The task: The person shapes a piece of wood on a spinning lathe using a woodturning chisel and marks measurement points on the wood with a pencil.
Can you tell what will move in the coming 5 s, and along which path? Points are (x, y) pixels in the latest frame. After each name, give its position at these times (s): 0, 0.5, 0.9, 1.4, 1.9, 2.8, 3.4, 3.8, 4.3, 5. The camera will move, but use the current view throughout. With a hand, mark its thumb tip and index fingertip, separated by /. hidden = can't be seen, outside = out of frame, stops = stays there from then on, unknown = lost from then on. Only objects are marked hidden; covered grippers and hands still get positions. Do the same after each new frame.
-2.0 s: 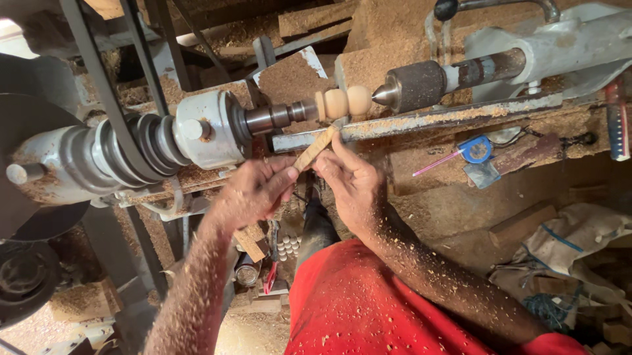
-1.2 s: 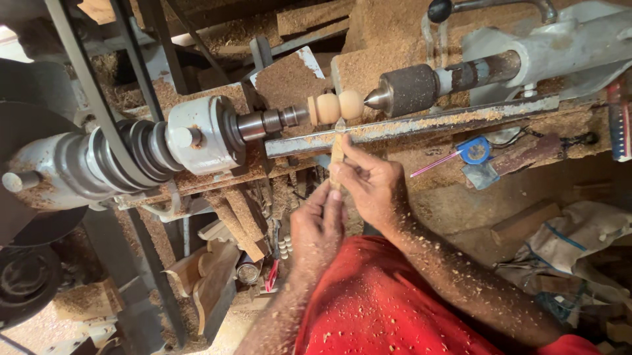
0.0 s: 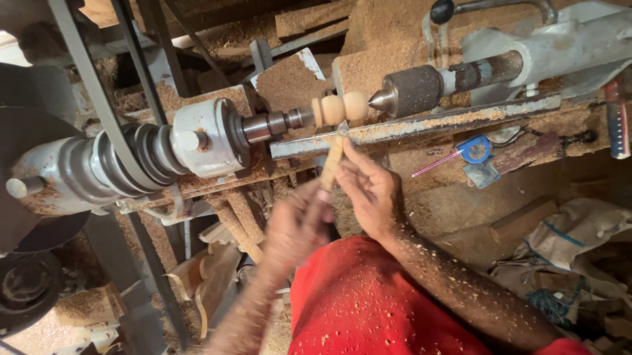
flat metal woodturning chisel with tan-wrapped shaft: (328, 176) (342, 178) (318, 174) (320, 177) (368, 186) (359, 173) (357, 174) (355, 173) (365, 174) (394, 160)
left hand: (328, 194)/(328, 180) (345, 196)/(349, 183) (314, 188)/(324, 181) (316, 192)/(325, 190) (345, 169)/(354, 163) (337, 137)/(351, 156) (338, 137)/(353, 158) (336, 137)/(350, 160) (339, 139)/(354, 158) (349, 136)/(368, 148)
right hand: (343, 172)/(347, 139) (342, 174)/(347, 143) (330, 174)/(333, 140) (338, 181)/(347, 146) (381, 212)/(378, 179) (369, 201)/(365, 171) (365, 204)/(365, 173) (365, 203)/(362, 172) (379, 202)/(375, 172) (415, 171)/(397, 150)

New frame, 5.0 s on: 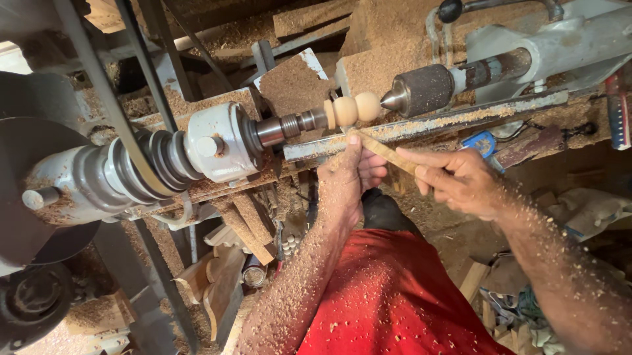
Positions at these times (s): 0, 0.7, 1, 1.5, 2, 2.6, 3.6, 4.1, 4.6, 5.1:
flat metal woodturning chisel with tan-wrapped shaft: (400, 162) (370, 177) (367, 178) (367, 179) (404, 171) (398, 190) (387, 178) (367, 177) (349, 169) (343, 164)
left hand: (353, 139)/(373, 150) (345, 144)/(357, 159) (343, 143)/(356, 160) (344, 144)/(356, 159) (367, 144)/(381, 152) (388, 164)/(394, 169) (393, 200)/(399, 210) (367, 202)/(370, 217) (339, 187)/(339, 209) (331, 177)/(325, 198)
right hand: (421, 173)/(403, 152) (383, 207)/(378, 176) (378, 208)/(374, 177) (377, 209)/(374, 178) (422, 188)/(407, 164) (401, 190)/(396, 189) (388, 161)/(388, 137) (374, 163)/(373, 140) (369, 160)/(369, 133) (369, 161)/(370, 130)

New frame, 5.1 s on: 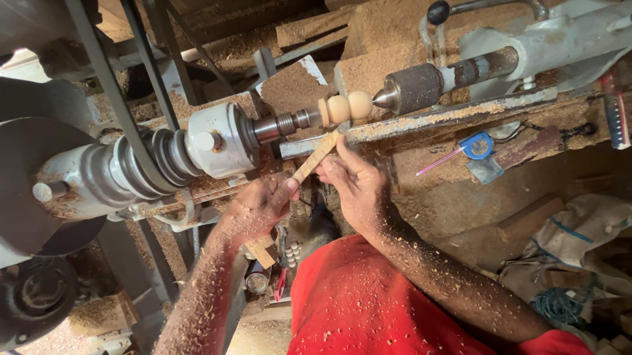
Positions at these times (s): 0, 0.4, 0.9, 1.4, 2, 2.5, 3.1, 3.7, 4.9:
flat metal woodturning chisel with tan-wrapped shaft: (306, 168) (303, 165) (319, 173) (349, 177) (324, 172) (310, 170) (301, 167) (344, 177) (323, 176)
left hand: (292, 179)/(290, 201) (292, 177)/(287, 195) (307, 193)/(308, 210) (352, 196)/(362, 206) (318, 192)/(318, 212) (297, 181)/(296, 202) (287, 183)/(289, 206) (346, 199)/(354, 207) (315, 201)/(321, 215)
right hand: (331, 164)/(334, 135) (332, 166)/(337, 136) (342, 170)/(345, 139) (352, 170)/(355, 136) (330, 167)/(335, 135) (328, 166)/(336, 132) (326, 173)/(335, 138) (344, 178)/(349, 139) (336, 179)/(344, 142)

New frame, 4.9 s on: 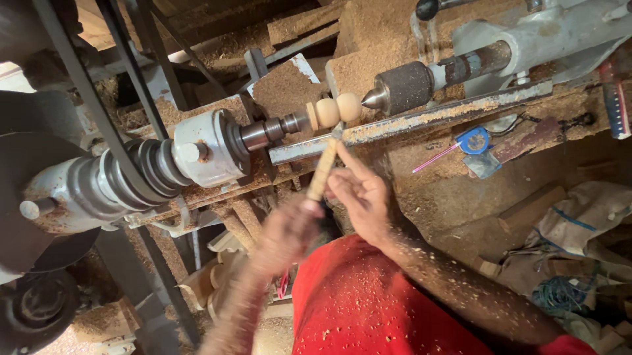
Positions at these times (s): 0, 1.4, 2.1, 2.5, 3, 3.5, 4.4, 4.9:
flat metal woodturning chisel with tan-wrapped shaft: (320, 178) (371, 195) (369, 184) (387, 172) (391, 161) (392, 161) (371, 187) (386, 174)
left hand: (313, 203)/(320, 217) (342, 165)/(354, 167) (338, 150)/(351, 163) (346, 151)/(362, 159) (350, 148)/(369, 157) (351, 148)/(371, 156) (342, 154)/(354, 167) (354, 152)/(367, 158)
right hand: (333, 181)/(340, 144) (365, 191)/(359, 161) (365, 184)/(357, 157) (385, 173)/(369, 153) (394, 163)/(375, 145) (396, 161)/(376, 145) (363, 190)/(357, 166) (390, 177)/(376, 158)

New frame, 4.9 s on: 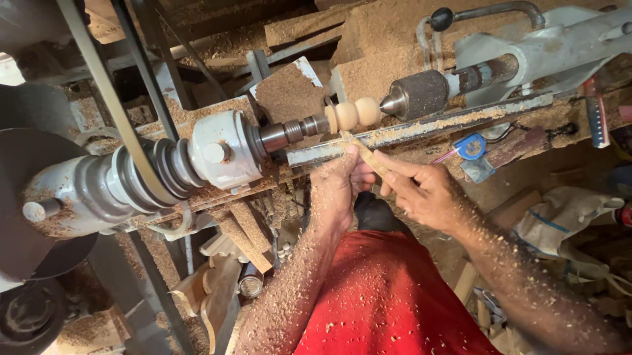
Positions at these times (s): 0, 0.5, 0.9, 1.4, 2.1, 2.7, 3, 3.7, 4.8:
flat metal woodturning chisel with tan-wrapped shaft: (384, 174) (393, 168) (394, 162) (394, 160) (371, 186) (371, 187) (382, 180) (388, 165) (369, 188)
left hand: (352, 150)/(364, 156) (357, 149)/(370, 153) (354, 150)/(368, 155) (354, 150)/(366, 158) (340, 154)/(350, 164) (343, 151)/(351, 159) (348, 150)/(358, 156) (346, 150)/(360, 158) (340, 152)/(348, 160)
right hand: (389, 176)/(374, 157) (399, 168)/(382, 152) (400, 164)/(381, 147) (399, 161)/(377, 144) (370, 188)/(361, 161) (370, 190)/(363, 163) (384, 184)/(370, 162) (394, 167)/(374, 148) (368, 190)/(360, 162)

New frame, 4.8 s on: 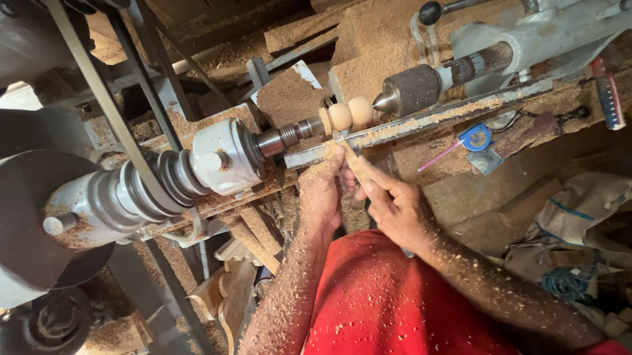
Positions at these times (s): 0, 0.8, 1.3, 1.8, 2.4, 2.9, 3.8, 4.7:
flat metal woodturning chisel with tan-wrapped shaft: (368, 185) (377, 188) (356, 183) (347, 185) (321, 187) (381, 181) (381, 174) (397, 163)
left hand: (338, 151)/(347, 158) (363, 183)/(371, 185) (367, 213)/(378, 222) (353, 214)/(364, 226) (313, 214)/(321, 237) (354, 149)/(366, 153) (353, 139)/(367, 153) (362, 140)/(375, 147)
right hand: (366, 186)/(358, 160) (375, 186)/(370, 172) (355, 174)/(353, 142) (349, 175)/(345, 149) (337, 185)/(343, 148) (379, 181)/(376, 149) (378, 174)/(370, 149) (401, 165)/(385, 144)

